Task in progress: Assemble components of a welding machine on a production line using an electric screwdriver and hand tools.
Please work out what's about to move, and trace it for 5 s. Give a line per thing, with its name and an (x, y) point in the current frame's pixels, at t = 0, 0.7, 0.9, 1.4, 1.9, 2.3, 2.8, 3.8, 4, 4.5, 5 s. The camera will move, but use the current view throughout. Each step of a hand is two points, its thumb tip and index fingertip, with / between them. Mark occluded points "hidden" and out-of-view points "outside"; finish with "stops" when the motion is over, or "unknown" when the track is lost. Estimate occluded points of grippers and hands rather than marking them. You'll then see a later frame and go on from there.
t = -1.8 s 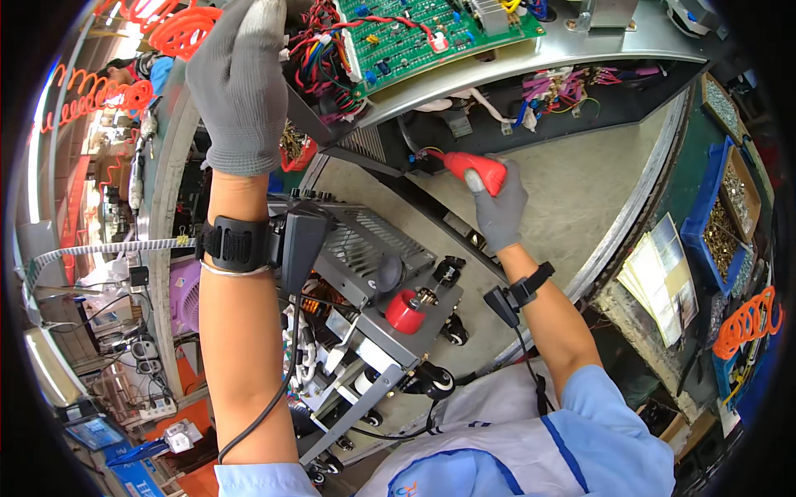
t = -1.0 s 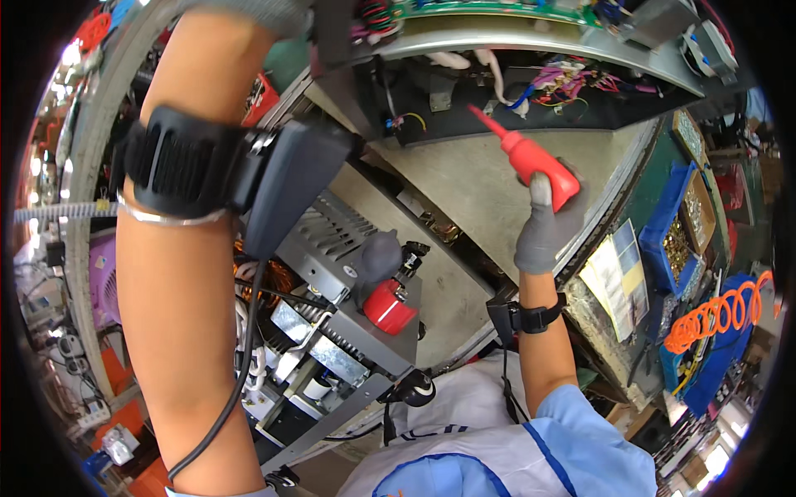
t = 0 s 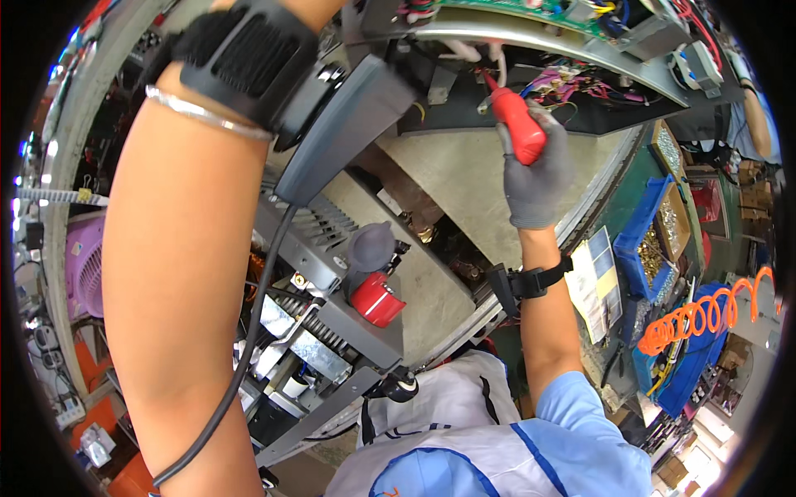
red squeeze bottle: (516, 122) (594, 164) (618, 156) (629, 153) (636, 156) (673, 148) outside outside outside outside outside
right hand: (500, 126)/(534, 111) (612, 179)/(593, 167) (628, 169)/(625, 165) (630, 155)/(634, 157) (644, 167)/(642, 167) (697, 175)/(677, 150) outside outside outside stops

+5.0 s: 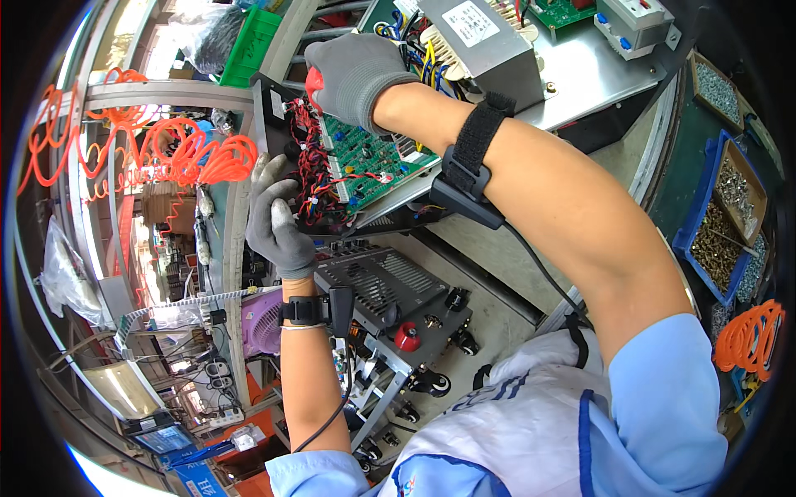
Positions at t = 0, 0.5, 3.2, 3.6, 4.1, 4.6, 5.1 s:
red squeeze bottle: (315, 84) (328, 102) (356, 144) (393, 114) (652, 213) (681, 231) (709, 276)
left hand: (279, 203)/(293, 183) (283, 202)/(294, 183) (269, 192)/(295, 182) (256, 127)/(265, 105) (306, 154)/(312, 143) (317, 156)/(320, 152) (307, 205)/(280, 170)
right hand: (326, 88)/(327, 74) (331, 108)/(329, 79) (358, 138)/(369, 104) (414, 114)/(432, 67) (655, 196)/(640, 154) (687, 209)/(668, 165) (725, 214)/(697, 201)

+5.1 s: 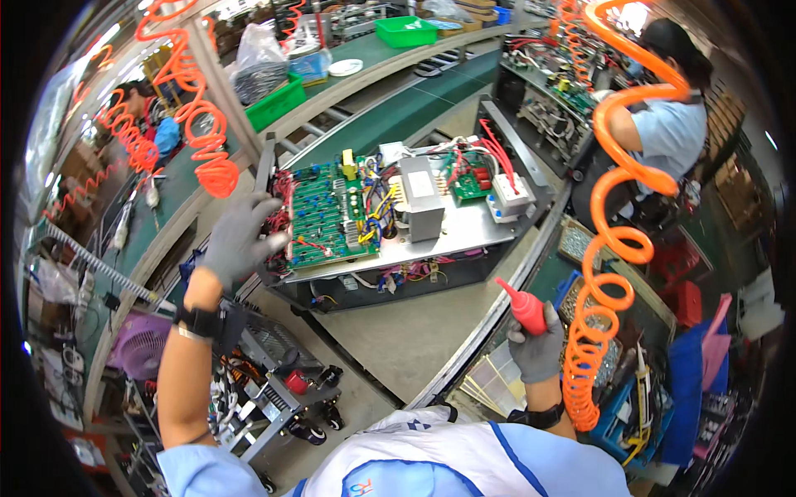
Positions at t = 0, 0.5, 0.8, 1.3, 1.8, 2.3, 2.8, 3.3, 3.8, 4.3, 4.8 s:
red squeeze bottle: (526, 309) (583, 318) (591, 297) (584, 299) (577, 300) stops
welding machine chassis with green circuit board: (404, 217) (404, 217) (404, 217) (388, 208) (383, 209) (386, 208) (388, 211) (406, 203) (428, 185) (436, 182) (449, 190)
left hand: (284, 240)/(278, 208) (263, 229)/(265, 215) (264, 232)/(264, 220) (257, 234)/(256, 225) (250, 232)/(246, 224) (244, 224)/(241, 213) (241, 229)/(237, 216) (272, 195)/(258, 184) (310, 151)/(298, 141) (326, 113)/(320, 101) (511, 252)/(504, 224)
right hand: (551, 303)/(529, 298) (576, 326)/(583, 305) (582, 314)/(593, 298) (569, 231)/(574, 218) (533, 142)/(508, 139) (505, 145)/(488, 146) (524, 146)/(509, 148) (539, 139)/(524, 143) (562, 129)/(546, 135) (586, 147)/(568, 152) (581, 177)/(568, 177)

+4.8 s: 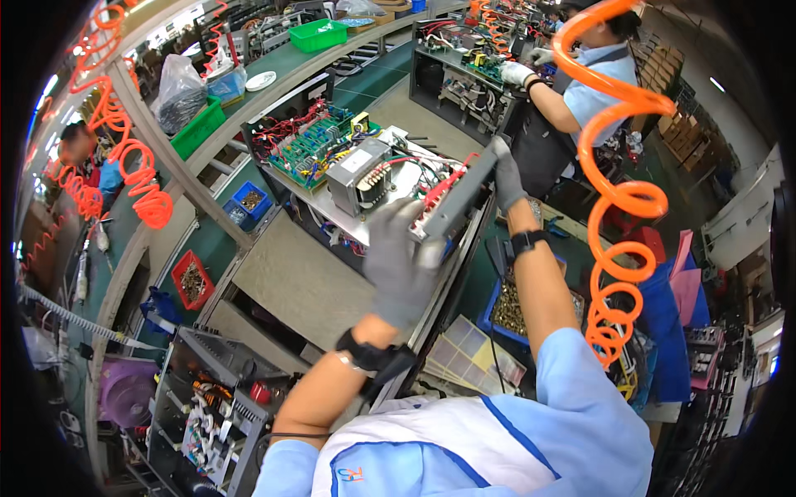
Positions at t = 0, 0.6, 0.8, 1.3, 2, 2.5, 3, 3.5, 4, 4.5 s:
welding machine chassis with green circuit board: (367, 180) (388, 252) (382, 293) (327, 306) (148, 361) stops
long white barcode label strip: (81, 323) (81, 323) (81, 323) (81, 323) (81, 323) (75, 339) (62, 355) (65, 356) (62, 351) (64, 329)
left hand: (422, 226)/(410, 200) (385, 274)/(380, 262) (327, 290)/(335, 280) (326, 292)/(319, 273) (133, 337)/(128, 327) (126, 373)/(129, 366) (121, 393)/(125, 388) (125, 396)/(128, 390) (119, 397)/(122, 391) (122, 393)/(127, 380)
right hand: (499, 143)/(488, 146) (489, 185)/(486, 170) (481, 223)/(473, 196) (462, 247)/(464, 223) (488, 264)/(501, 239) (164, 402)/(153, 388) (116, 391)/(121, 382) (117, 389)/(128, 392) (113, 384)/(121, 389) (114, 372)/(117, 369)

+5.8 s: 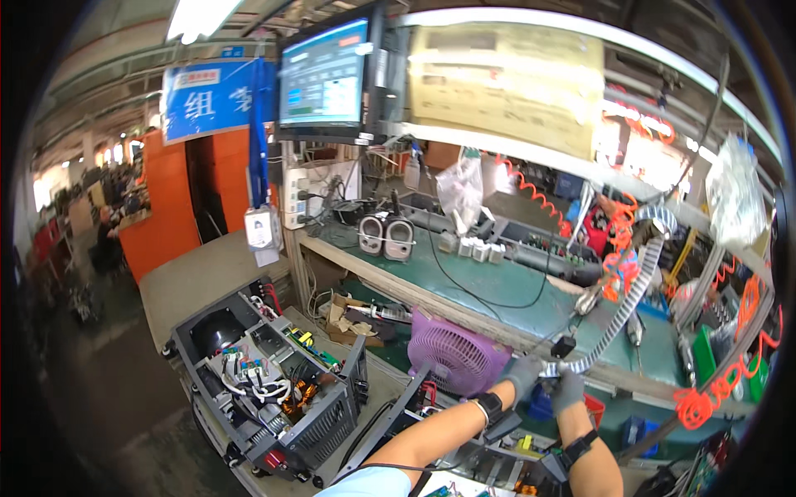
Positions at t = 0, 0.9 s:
long white barcode label strip: (628, 304) (651, 310)
left hand: (546, 364)/(550, 364) (569, 401)/(567, 398)
right hand: (561, 365)/(559, 362) (583, 398)/(584, 391)

